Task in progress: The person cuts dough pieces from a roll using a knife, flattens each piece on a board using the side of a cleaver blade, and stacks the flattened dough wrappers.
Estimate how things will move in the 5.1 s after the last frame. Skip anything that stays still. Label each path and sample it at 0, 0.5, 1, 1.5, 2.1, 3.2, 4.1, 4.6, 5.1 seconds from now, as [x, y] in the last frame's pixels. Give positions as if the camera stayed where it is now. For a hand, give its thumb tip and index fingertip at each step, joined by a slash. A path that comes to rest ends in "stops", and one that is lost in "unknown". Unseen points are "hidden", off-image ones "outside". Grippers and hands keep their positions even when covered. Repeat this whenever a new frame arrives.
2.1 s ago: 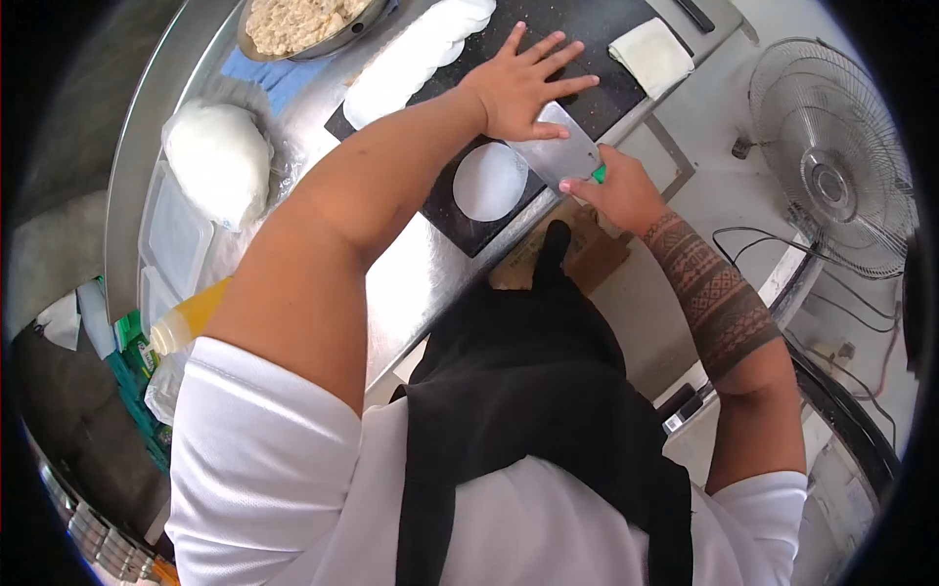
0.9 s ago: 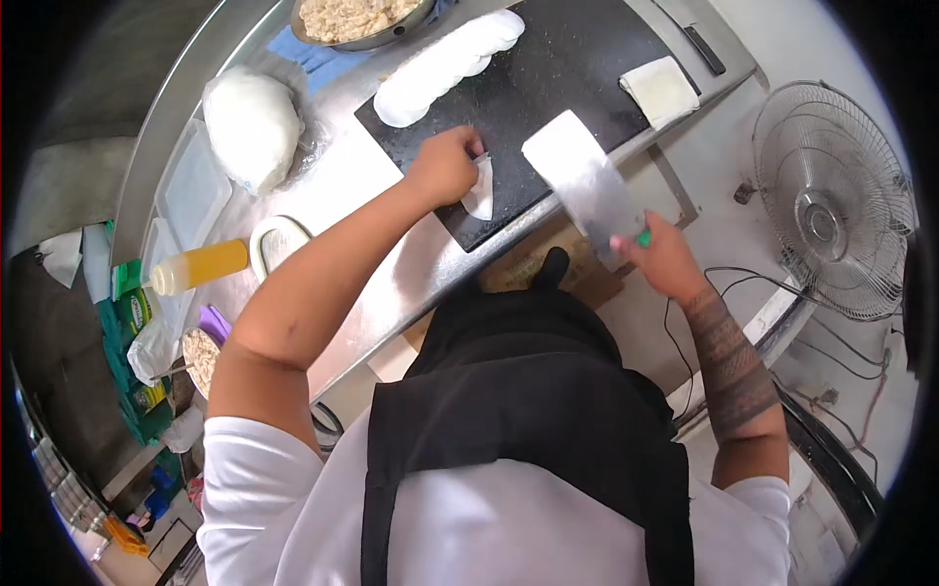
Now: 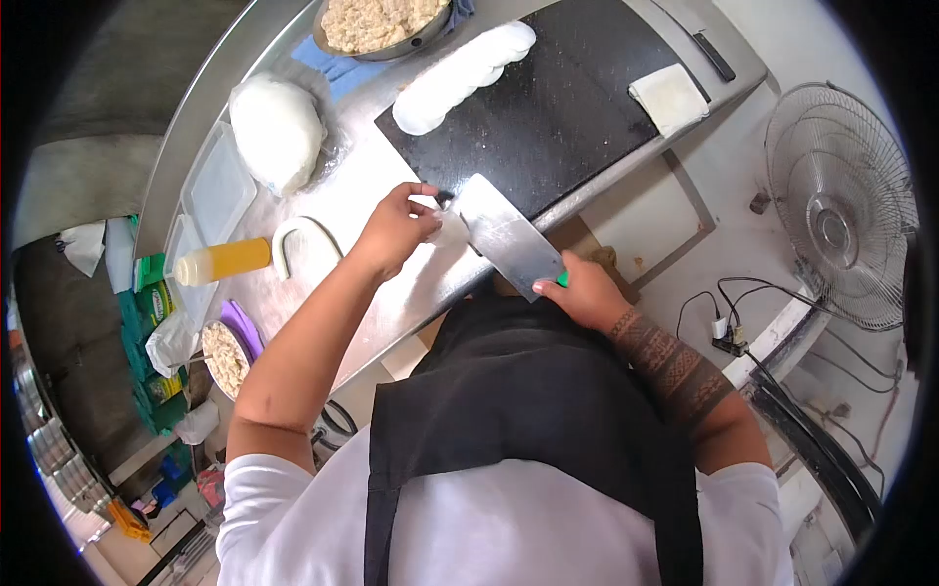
cleaver with green handle: [509, 237] [601, 207] [569, 199] [328, 247] [368, 217] [667, 131] [549, 220] [555, 236] [547, 241]
round white dough wrapper: [449, 227] [534, 22] [529, 32] stops
left hand: [439, 223]/[434, 195] outside [417, 129]/[407, 119] [335, 258]/[323, 258] [329, 265]/[314, 254] [590, 226]/[597, 157] [549, 201]/[568, 147] [559, 227]/[592, 178] [552, 230]/[594, 184]
right hand: [539, 284]/[563, 273] [613, 263]/[631, 254] [595, 256]/[604, 245] [382, 241]/[381, 233] [426, 251]/[433, 234] [657, 170]/[660, 181] [564, 250]/[578, 225] [558, 267]/[580, 241] [545, 267]/[566, 246]

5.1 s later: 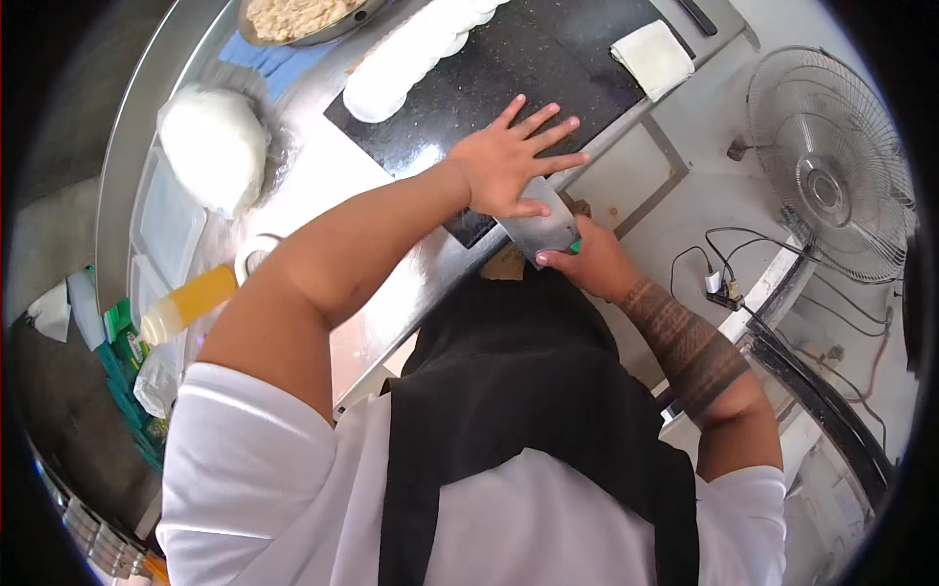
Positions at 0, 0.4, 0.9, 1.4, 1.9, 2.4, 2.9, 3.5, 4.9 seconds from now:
cleaver with green handle: [538, 223] [547, 157] [555, 143] [563, 153] [568, 213] [487, 140] [548, 198] [458, 184] [573, 187]
white dough piece: hidden [488, 176] [488, 176] [488, 176] [485, 195] [472, 180] outside outside outside
white dough piece: hidden hidden hidden hidden hidden hidden hidden [319, 260] [472, 210]
left hand: [544, 211]/[587, 158] [546, 135]/[589, 84] [555, 121]/[590, 70] [567, 130]/[600, 79] [531, 154]/[495, 165] [462, 172]/[453, 145] outside [342, 251]/[306, 249] [469, 206]/[476, 193]
right hand: [542, 253]/[558, 224] [549, 198]/[566, 169] [562, 185]/[577, 161] [572, 188]/[581, 163] [613, 259]/[624, 233] [521, 199]/[544, 179] [580, 258]/[601, 243] [518, 236]/[519, 214] [577, 246]/[581, 245]

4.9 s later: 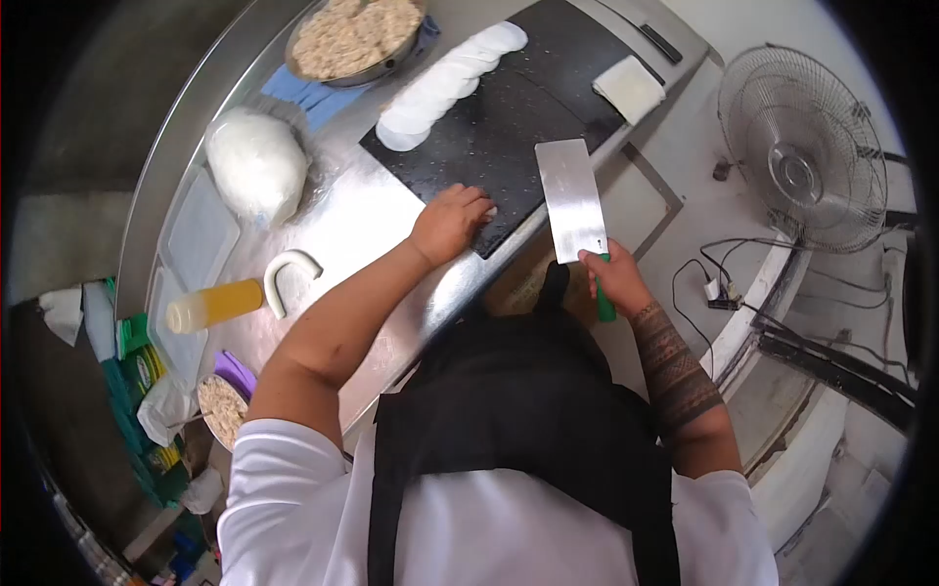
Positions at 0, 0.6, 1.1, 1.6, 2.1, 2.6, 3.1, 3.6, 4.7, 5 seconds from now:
cleaver with green handle: [572, 202] [645, 91] [522, 226] [531, 222] [549, 235] [542, 244] [531, 217] [548, 186] [565, 165] [488, 249]
white dough piece: [489, 212] hidden hidden hidden hidden hidden [496, 183] [496, 183] [485, 198] [500, 174]
left hand: [485, 219]/[491, 208] [573, 235]/[578, 173] [520, 195]/[525, 140] [529, 189]/[537, 140] [553, 219]/[573, 164] [541, 227]/[569, 174] [532, 199]/[560, 144] [550, 167]/[581, 118] [464, 190]/[465, 175] [485, 163]/[487, 143]
right hand: [580, 253]/[584, 254] [648, 123]/[645, 140] [552, 251]/[550, 228] [550, 242]/[556, 215] [555, 264]/[571, 237] [546, 267]/[561, 244] [540, 246]/[553, 223] [552, 221]/[562, 197] [594, 206]/[600, 193] [516, 273]/[530, 255]

